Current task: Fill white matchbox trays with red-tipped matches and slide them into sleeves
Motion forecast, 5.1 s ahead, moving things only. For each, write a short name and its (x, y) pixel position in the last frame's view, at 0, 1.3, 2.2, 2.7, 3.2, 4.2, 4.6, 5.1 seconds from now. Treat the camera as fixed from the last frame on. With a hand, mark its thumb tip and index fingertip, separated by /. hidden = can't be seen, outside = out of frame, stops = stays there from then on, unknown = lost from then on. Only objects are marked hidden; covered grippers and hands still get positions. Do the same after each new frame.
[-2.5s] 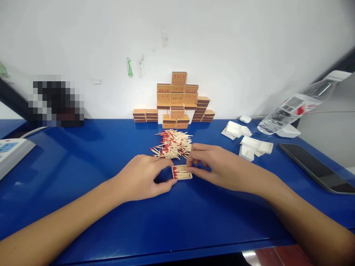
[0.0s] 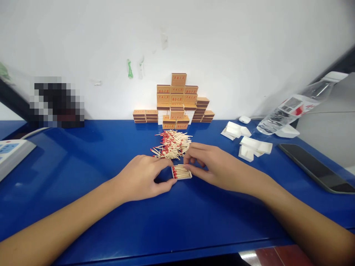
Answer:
white matchbox tray: (182, 172) (182, 172) (183, 168) (182, 171) (171, 151) (175, 148) (176, 148) (171, 151)
orange matchbox sleeve: (209, 113) (209, 113) (209, 113) (209, 113) (221, 104) (192, 141) (195, 144) (185, 150)
left hand: (173, 179)/(172, 169) (174, 179)/(173, 170) (174, 176)/(173, 165) (173, 178)/(172, 169) (165, 158)/(164, 148) (166, 156)/(166, 144) (167, 157)/(167, 143) (169, 159)/(172, 144)
right hand: (189, 166)/(190, 169) (184, 170)/(188, 175) (232, 122)/(233, 125) (220, 117)/(222, 120) (220, 102)/(227, 110) (196, 136)/(204, 148) (198, 139)/(207, 152) (190, 151)/(200, 160)

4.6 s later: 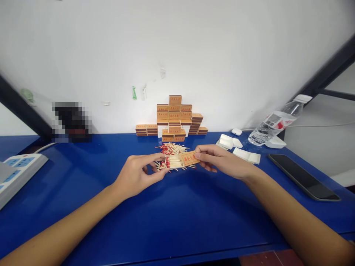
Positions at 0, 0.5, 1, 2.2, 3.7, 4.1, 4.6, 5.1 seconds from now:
orange matchbox sleeve: (190, 158) (181, 163) (175, 166) (152, 123) stops
red-tipped match: hidden hidden hidden hidden hidden (190, 167) (181, 176) (180, 186)
left hand: (167, 169)/(167, 157) (169, 171)/(171, 157) (172, 177)/(168, 154) (149, 127)/(147, 125) (176, 197)/(171, 183) (173, 190)/(173, 182) stops
right hand: (193, 153)/(201, 164) (186, 164)/(195, 171) (185, 164)/(171, 157) (195, 152)/(190, 156) (194, 164)/(195, 163) (192, 165)/(195, 169) (185, 175)/(189, 178) (185, 172)/(189, 179)

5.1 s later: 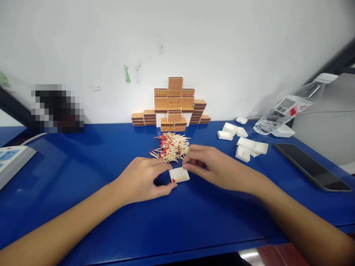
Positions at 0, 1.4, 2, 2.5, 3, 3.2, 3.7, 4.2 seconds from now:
red-tipped match: hidden hidden hidden (187, 156) (195, 146) (193, 146) (178, 173) (178, 175)
right hand: (185, 164)/(189, 171) (180, 168)/(182, 169) (184, 158)/(186, 160) (190, 157)/(192, 160) (200, 145)/(201, 149) (197, 146)/(199, 150) (183, 169)/(184, 173) (181, 171)/(183, 175)

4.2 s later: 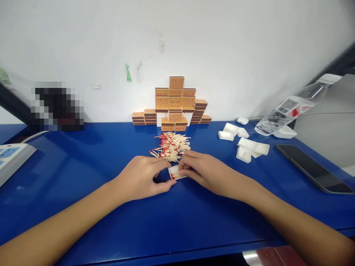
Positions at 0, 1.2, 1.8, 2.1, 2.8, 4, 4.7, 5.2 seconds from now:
red-tipped match: hidden (191, 161) (184, 160) (180, 163) (179, 171) hidden hidden hidden
red-tipped match: hidden hidden hidden hidden hidden (190, 159) (179, 169) (180, 173)
left hand: (172, 180)/(170, 172) (173, 179)/(172, 170) (173, 178)/(171, 171) (171, 182)/(167, 173) (171, 179)/(170, 170) (170, 173)/(174, 161) (171, 176)/(172, 165) (170, 178)/(172, 169)
right hand: (181, 170)/(183, 174) (193, 160)/(194, 161) (192, 160)/(194, 165) (187, 161)/(189, 164) (186, 170)/(183, 173) (192, 163)/(192, 165) (181, 171)/(182, 173) (185, 169)/(179, 172)

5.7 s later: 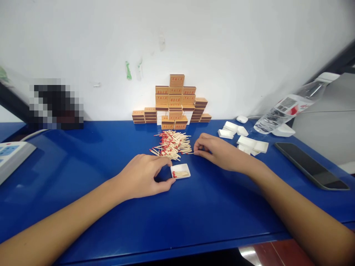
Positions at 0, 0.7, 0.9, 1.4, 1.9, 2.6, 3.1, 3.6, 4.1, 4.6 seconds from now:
white matchbox tray: (180, 171) (181, 171) (181, 171) (180, 171) (180, 171) (184, 180) (180, 173) (179, 169) (181, 173) (181, 173)
red-tipped match: (190, 154) (186, 155) (186, 156) (179, 169) (179, 170) hidden hidden hidden hidden hidden
red-tipped match: hidden hidden hidden hidden hidden (168, 156) (183, 152) (177, 167) (179, 172) (179, 173)
left hand: (172, 178)/(171, 168) (172, 178)/(171, 169) (173, 178)/(171, 169) (171, 178)/(170, 170) (172, 178)/(170, 170) (172, 188)/(173, 179) (171, 180)/(171, 172) (171, 176)/(170, 167) (172, 181)/(169, 175) (171, 181)/(169, 175)
right hand: (196, 151)/(197, 154) (188, 153)/(192, 157) (190, 153)/(193, 158) (185, 169)/(186, 172) (184, 168)/(186, 172) (169, 157)/(178, 155) (186, 152)/(192, 155) (182, 168)/(179, 167) (179, 174)/(178, 175) (179, 176)/(179, 178)

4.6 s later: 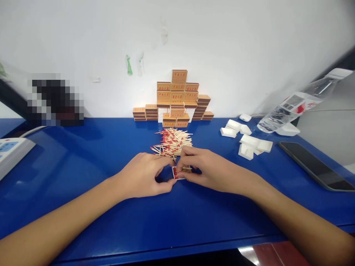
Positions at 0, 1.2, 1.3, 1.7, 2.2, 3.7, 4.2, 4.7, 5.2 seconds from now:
white matchbox tray: (182, 172) (182, 172) (183, 174) (185, 180) (183, 178) (183, 174) stops
red-tipped match: hidden hidden hidden hidden (175, 156) (185, 156) (187, 158) (179, 169) (181, 169)
left hand: (172, 179)/(170, 174) (173, 179)/(172, 171) (173, 182)/(173, 174) (173, 187)/(173, 179) (173, 185)/(173, 177) (173, 181)/(173, 172) (173, 178)/(172, 170) stops
right hand: (181, 175)/(180, 177) (185, 164)/(187, 168) (183, 158)/(185, 162) (181, 155)/(173, 157) (179, 153)/(178, 157) (188, 155)/(193, 160) (190, 157)/(194, 162) (183, 167)/(186, 171) (185, 165)/(187, 167)

